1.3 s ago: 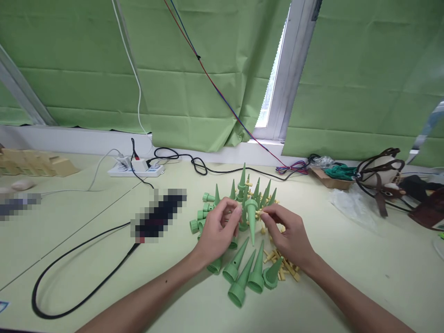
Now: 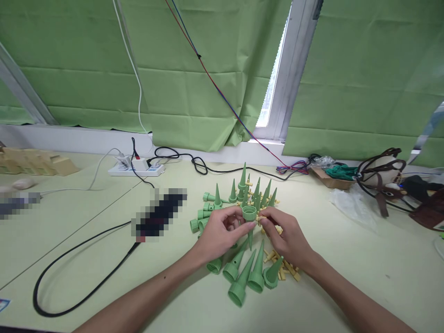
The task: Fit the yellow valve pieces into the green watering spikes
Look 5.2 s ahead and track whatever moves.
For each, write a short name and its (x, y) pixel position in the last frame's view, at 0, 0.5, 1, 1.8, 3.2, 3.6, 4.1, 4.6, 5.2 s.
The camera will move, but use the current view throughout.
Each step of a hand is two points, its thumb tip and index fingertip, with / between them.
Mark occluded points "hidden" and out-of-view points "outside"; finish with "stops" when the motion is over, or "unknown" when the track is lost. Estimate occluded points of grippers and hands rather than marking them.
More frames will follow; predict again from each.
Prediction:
green watering spike: (250, 222) (251, 220) (253, 224) (257, 218) (251, 222) (253, 227) (261, 225) (256, 229) (253, 224)
left hand: (255, 224)/(241, 228) (254, 227)/(249, 224) (251, 226)/(254, 225) (247, 215)/(244, 228) (255, 232)/(251, 234) (254, 233)/(258, 225) (247, 215)/(245, 233) (256, 223)/(243, 230) (256, 230)/(251, 223)
right hand: (263, 218)/(261, 226) (263, 218)/(268, 233) (263, 217)/(274, 234) (272, 216)/(277, 235) (261, 218)/(273, 234) (262, 216)/(274, 234) (270, 212)/(276, 229) (267, 216)/(267, 229) (265, 217)/(273, 233)

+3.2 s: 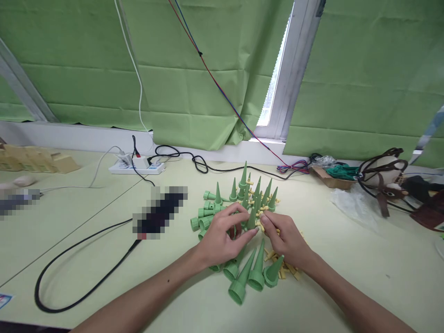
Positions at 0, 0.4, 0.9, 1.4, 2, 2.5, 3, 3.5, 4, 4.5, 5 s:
green watering spike: (252, 221) (253, 226) (262, 224) (257, 228) (254, 222) (257, 224) (258, 216) (248, 216) (251, 224) (254, 227) (256, 231)
yellow valve piece: (261, 225) (262, 225) (267, 215) (262, 218) (264, 218) (267, 224) (267, 220) (257, 222) stops
left hand: (256, 231)/(252, 233) (254, 232)/(259, 224) (248, 214)/(246, 232) (257, 222)/(244, 228) (257, 229)/(252, 222) (251, 227)/(259, 222) (247, 215)/(245, 226) (256, 223)/(249, 231) (256, 230)/(257, 226) (254, 231)/(260, 225) (252, 230)/(263, 224)
right hand: (262, 217)/(274, 233) (263, 215)/(275, 233) (271, 211)/(277, 228) (268, 215)/(268, 228) (266, 216)/(274, 232) (267, 214)/(277, 232) (270, 213)/(278, 231) (262, 220)/(261, 231) (262, 218)/(264, 232) (262, 217)/(275, 235) (262, 216)/(274, 235)

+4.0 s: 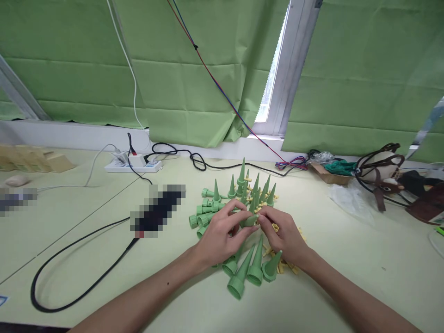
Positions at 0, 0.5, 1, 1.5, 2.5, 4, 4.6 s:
green watering spike: (249, 221) (252, 224) (254, 228) (252, 217) (255, 217) (249, 210) (251, 218)
left hand: (254, 227)/(255, 223) (252, 228)/(258, 221) (249, 227)/(260, 221) (245, 216)/(240, 221) (249, 222)/(252, 218) (254, 216)/(243, 228) (255, 226)/(252, 228)
right hand: (260, 215)/(262, 229) (260, 213)/(273, 231) (259, 213)/(272, 232) (263, 210)/(268, 228) (263, 210)/(273, 229) (260, 211)/(267, 227) (259, 212)/(272, 228)

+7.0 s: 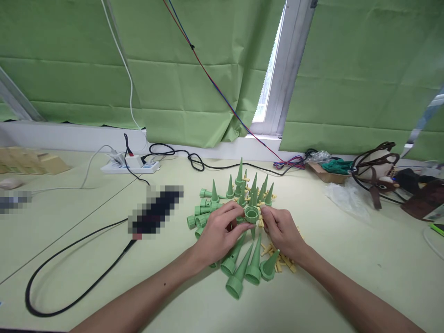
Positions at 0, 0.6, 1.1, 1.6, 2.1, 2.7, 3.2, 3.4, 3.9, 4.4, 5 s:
green watering spike: (252, 218) (246, 217) (243, 222) (244, 222) (244, 221) (244, 215) (245, 214) (245, 215) (246, 224) (245, 223) (251, 207)
yellow valve piece: (261, 218) (253, 215) (250, 216) (253, 215) (252, 214) (252, 212) (254, 213) (255, 224) (250, 235) (251, 232) (251, 219)
left hand: (252, 223)/(244, 228) (248, 212)/(249, 199) (248, 213)/(248, 203) (248, 212)/(248, 202) (248, 212)/(248, 202) (244, 204)/(246, 197) (246, 209)/(249, 212) (245, 208)/(245, 220) (247, 212)/(240, 228) (247, 210)/(239, 227) (248, 216)/(244, 222)
right hand: (263, 207)/(271, 228) (253, 208)/(259, 225) (251, 211)/(257, 226) (251, 214)/(258, 228) (250, 213)/(258, 229) (252, 209)/(258, 228) (253, 214)/(266, 232) (249, 225)/(265, 235) (244, 228)/(250, 238) (243, 231)/(252, 236) (264, 203)/(275, 218)

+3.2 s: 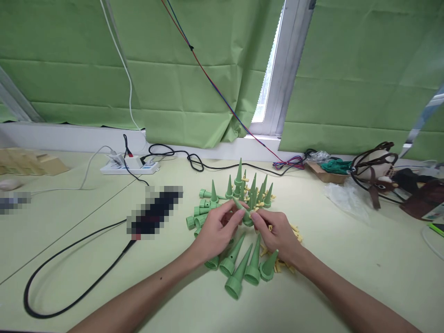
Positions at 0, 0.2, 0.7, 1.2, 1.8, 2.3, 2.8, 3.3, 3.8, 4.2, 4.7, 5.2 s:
green watering spike: (244, 215) (244, 216) (245, 225) (244, 224) (250, 208) stops
yellow valve piece: (253, 214) (253, 224) (249, 235) (250, 232) (250, 220) stops
left hand: (245, 210)/(248, 213) (244, 209)/(244, 221) (246, 213)/(239, 229) (245, 211)/(238, 227) (247, 216)/(243, 223) (247, 219)/(244, 216) (249, 225)/(249, 229) (248, 227)/(250, 229) (247, 224)/(250, 223) (245, 218)/(246, 219) (245, 217)/(246, 221) (248, 215)/(246, 224)
right hand: (252, 214)/(265, 232) (248, 225)/(264, 236) (243, 229)/(250, 238) (242, 232)/(251, 237) (263, 204)/(274, 218) (261, 209)/(267, 219) (258, 224)/(267, 225) (262, 222)/(270, 227) (261, 222)/(267, 228) (258, 219)/(263, 224) (254, 227)/(257, 231) (252, 226)/(255, 230)

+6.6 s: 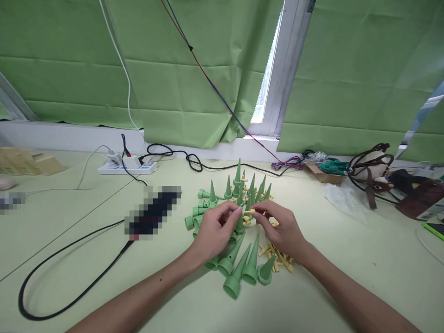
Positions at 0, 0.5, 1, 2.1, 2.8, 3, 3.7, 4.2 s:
yellow valve piece: (250, 213) (256, 206) (265, 201) (256, 206) (249, 212) (246, 213) stops
green watering spike: hidden hidden (239, 224) (233, 209) (231, 208) (232, 208) (233, 210) (235, 213)
left hand: (242, 210)/(241, 220) (245, 217)/(241, 217) (245, 226)/(241, 227) (244, 208)/(240, 214) (242, 207)/(240, 211) (243, 208)/(241, 214) (244, 211)/(242, 216) (244, 213)/(242, 218)
right hand: (256, 213)/(251, 213) (261, 208)/(256, 208) (267, 204)/(263, 202) (261, 206)/(256, 207) (256, 211)/(252, 213) (254, 214)/(249, 215) (251, 216)/(246, 216) (251, 217)/(250, 221)

